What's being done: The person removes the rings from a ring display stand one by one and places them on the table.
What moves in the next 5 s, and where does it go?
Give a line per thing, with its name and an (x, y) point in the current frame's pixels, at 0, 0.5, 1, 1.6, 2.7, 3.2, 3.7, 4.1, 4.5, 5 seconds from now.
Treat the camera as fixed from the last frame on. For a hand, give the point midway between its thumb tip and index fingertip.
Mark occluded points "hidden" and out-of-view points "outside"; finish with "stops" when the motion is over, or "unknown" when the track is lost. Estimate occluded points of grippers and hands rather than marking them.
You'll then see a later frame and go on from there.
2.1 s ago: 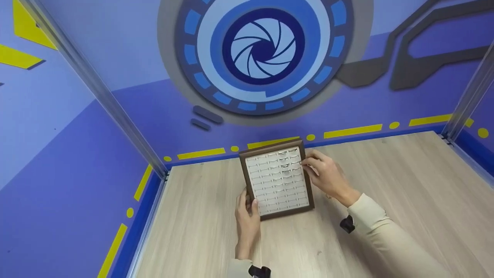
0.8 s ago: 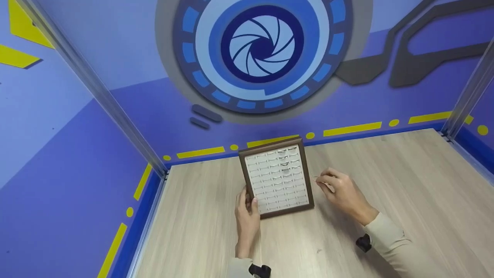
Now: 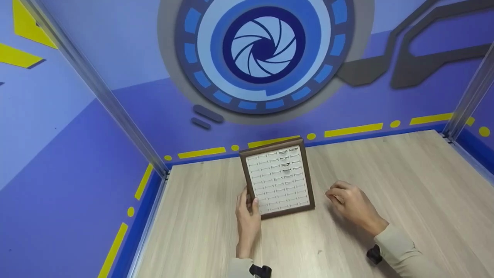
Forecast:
gold ring: (326, 194) (329, 198) stops
right hand: (329, 198) (333, 203) (334, 206) (335, 208) (334, 206) (332, 204) (326, 190) (315, 182) (311, 176) (302, 167)

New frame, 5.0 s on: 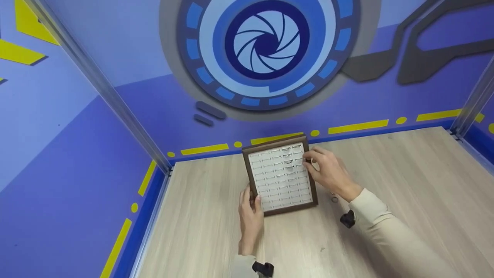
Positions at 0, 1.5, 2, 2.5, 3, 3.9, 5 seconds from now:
thin gold ring: (297, 146) (296, 146) (297, 146) (298, 149) (303, 152) (316, 166) (327, 180)
right hand: (306, 164) (300, 151) (302, 152) (302, 154) (306, 157) (319, 170) (332, 186)

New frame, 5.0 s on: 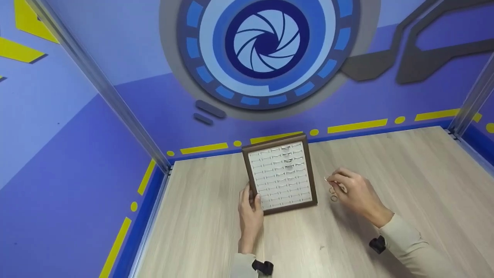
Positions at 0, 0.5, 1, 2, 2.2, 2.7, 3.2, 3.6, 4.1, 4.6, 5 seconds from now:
thin gold ring: (326, 179) (332, 184) (338, 189) (343, 196) (343, 197) (342, 197) (343, 197) (343, 198) (343, 197) (343, 197) hidden
right hand: (332, 185) (337, 190) (342, 194) (346, 200) (346, 202) (346, 202) (347, 202) (346, 202) (346, 202) (344, 195) (333, 184)

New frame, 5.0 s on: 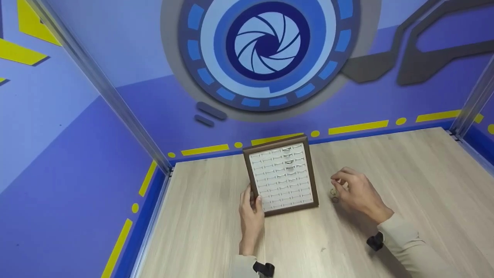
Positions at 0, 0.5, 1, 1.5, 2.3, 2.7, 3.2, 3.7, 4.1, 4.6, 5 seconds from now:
silver ring: (290, 169) (290, 169) (290, 169) (291, 168) (290, 168) (291, 168) (293, 171) (303, 175) (315, 178) (331, 182) (340, 184)
right hand: (334, 185) (317, 177) (299, 171) (293, 172) (293, 172) (295, 173) (297, 175) (307, 181) (318, 184) (334, 189) (344, 192)

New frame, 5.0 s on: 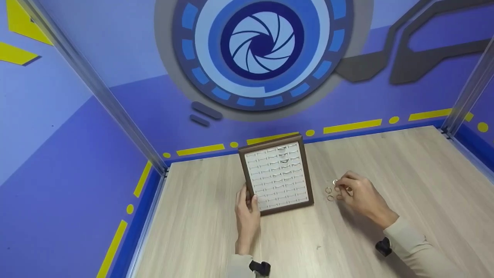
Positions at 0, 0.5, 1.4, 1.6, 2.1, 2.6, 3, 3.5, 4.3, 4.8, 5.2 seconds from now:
silver ring: (335, 182) (343, 188) (347, 196) (347, 196) (348, 196) (347, 196) hidden hidden hidden hidden hidden
right hand: (339, 190) (347, 195) (351, 201) (351, 201) (351, 201) (349, 197) (339, 191) (320, 184) (304, 173) (296, 168) (290, 165)

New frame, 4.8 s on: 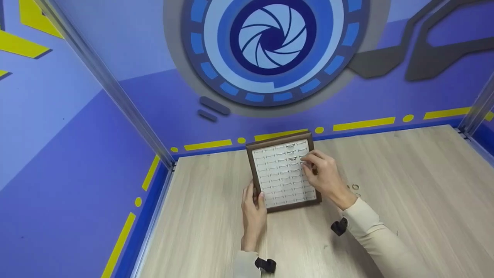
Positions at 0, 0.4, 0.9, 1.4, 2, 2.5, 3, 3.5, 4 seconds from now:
dark-fronted metal ring: (293, 158) (293, 158) (293, 159) (293, 159) (293, 161) (302, 167) (315, 175) (326, 184) (335, 196)
right hand: (305, 166) (299, 163) (297, 162) (298, 162) (299, 165) (307, 172) (319, 180) (331, 191) (339, 202)

